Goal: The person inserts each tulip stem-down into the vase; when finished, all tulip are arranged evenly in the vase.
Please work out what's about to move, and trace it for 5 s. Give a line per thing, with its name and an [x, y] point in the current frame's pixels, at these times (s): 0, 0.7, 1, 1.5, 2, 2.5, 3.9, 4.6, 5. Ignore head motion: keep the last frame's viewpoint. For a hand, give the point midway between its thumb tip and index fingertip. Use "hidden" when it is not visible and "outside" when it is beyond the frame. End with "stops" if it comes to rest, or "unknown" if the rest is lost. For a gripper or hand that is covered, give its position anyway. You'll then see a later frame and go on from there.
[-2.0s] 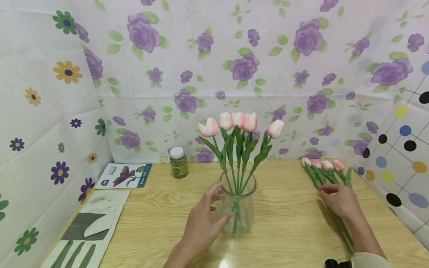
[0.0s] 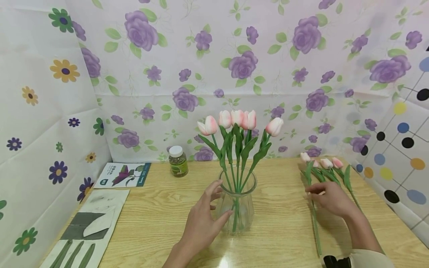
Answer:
pale pink tulip with green stem: [312, 195] [313, 186] [313, 184] [316, 179] [314, 175] [310, 165] [298, 149] [296, 147] [294, 147]
right hand: [302, 191] [304, 179] [305, 176] [308, 173] [306, 169] [303, 160] [291, 145] [289, 144] [286, 144]

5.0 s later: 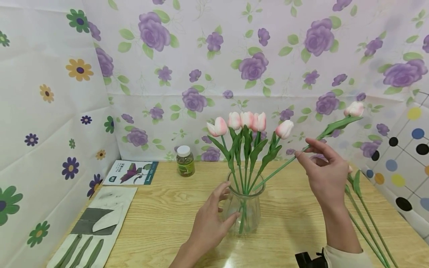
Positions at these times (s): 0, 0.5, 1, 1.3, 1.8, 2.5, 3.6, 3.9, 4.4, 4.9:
pale pink tulip with green stem: [304, 150] [303, 146] [292, 139] [279, 141] [256, 149] [242, 156] [238, 167] stops
right hand: [296, 147] [291, 147] [273, 150] [260, 156] [243, 167] [237, 173] [240, 178] [245, 182] [275, 181] [299, 178]

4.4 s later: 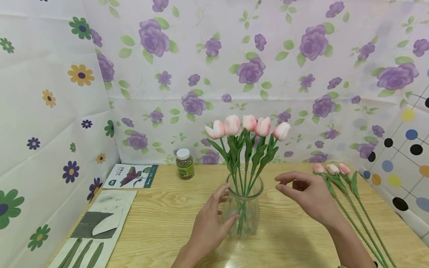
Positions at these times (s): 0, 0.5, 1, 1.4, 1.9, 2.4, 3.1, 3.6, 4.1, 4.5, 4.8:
pink tulip with green stem: [340, 205] [340, 205] [340, 205] [340, 205] [340, 205] [340, 205] [337, 203] [332, 204] [325, 199] [323, 195] [323, 193]
right hand: [273, 182] [297, 179] [308, 180] [317, 184] [329, 190] [331, 196] [328, 206] [319, 205] [314, 196] [313, 191] [313, 190]

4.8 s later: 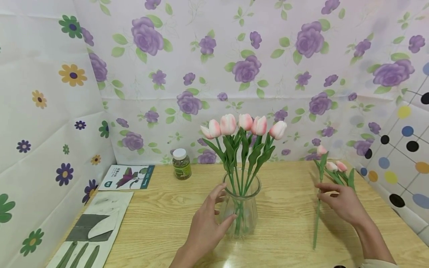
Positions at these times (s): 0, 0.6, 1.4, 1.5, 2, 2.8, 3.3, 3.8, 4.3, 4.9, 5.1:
pink tulip with green stem: [319, 194] [318, 189] [310, 174] [309, 173] [308, 165] [306, 156] [301, 150] [297, 150] [294, 147] [282, 147] [272, 148]
right hand: [311, 188] [309, 185] [302, 168] [302, 166] [301, 160] [299, 152] [293, 147] [287, 149] [277, 154] [263, 162] [256, 165]

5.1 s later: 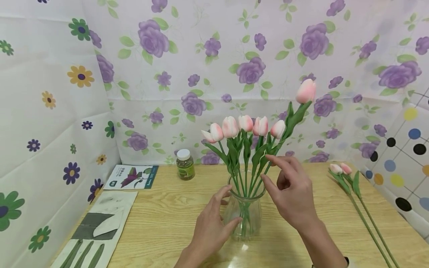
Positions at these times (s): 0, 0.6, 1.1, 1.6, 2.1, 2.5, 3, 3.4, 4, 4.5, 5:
pink tulip with green stem: [276, 149] [259, 154] [252, 158] [248, 161] [246, 169] stops
right hand: [260, 166] [246, 173] [243, 176] [241, 178] [243, 182] [258, 179] [306, 169] [317, 173] [334, 183] [343, 191] [343, 195]

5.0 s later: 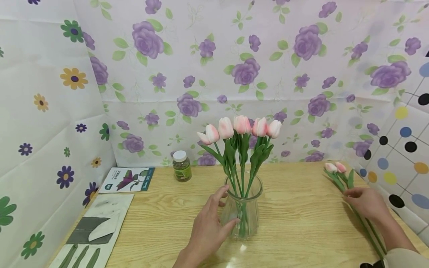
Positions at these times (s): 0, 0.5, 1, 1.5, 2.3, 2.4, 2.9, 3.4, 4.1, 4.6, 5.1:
white-pink tulip with green stem: [351, 204] [346, 203] [335, 204] [323, 199] [313, 192] [312, 191] [307, 183] [303, 174] [298, 170] [296, 163] [290, 160]
right hand: [338, 193] [335, 198] [324, 195] [312, 188] [305, 180] [304, 179] [302, 172] [299, 165] [296, 161] [294, 154] [290, 150]

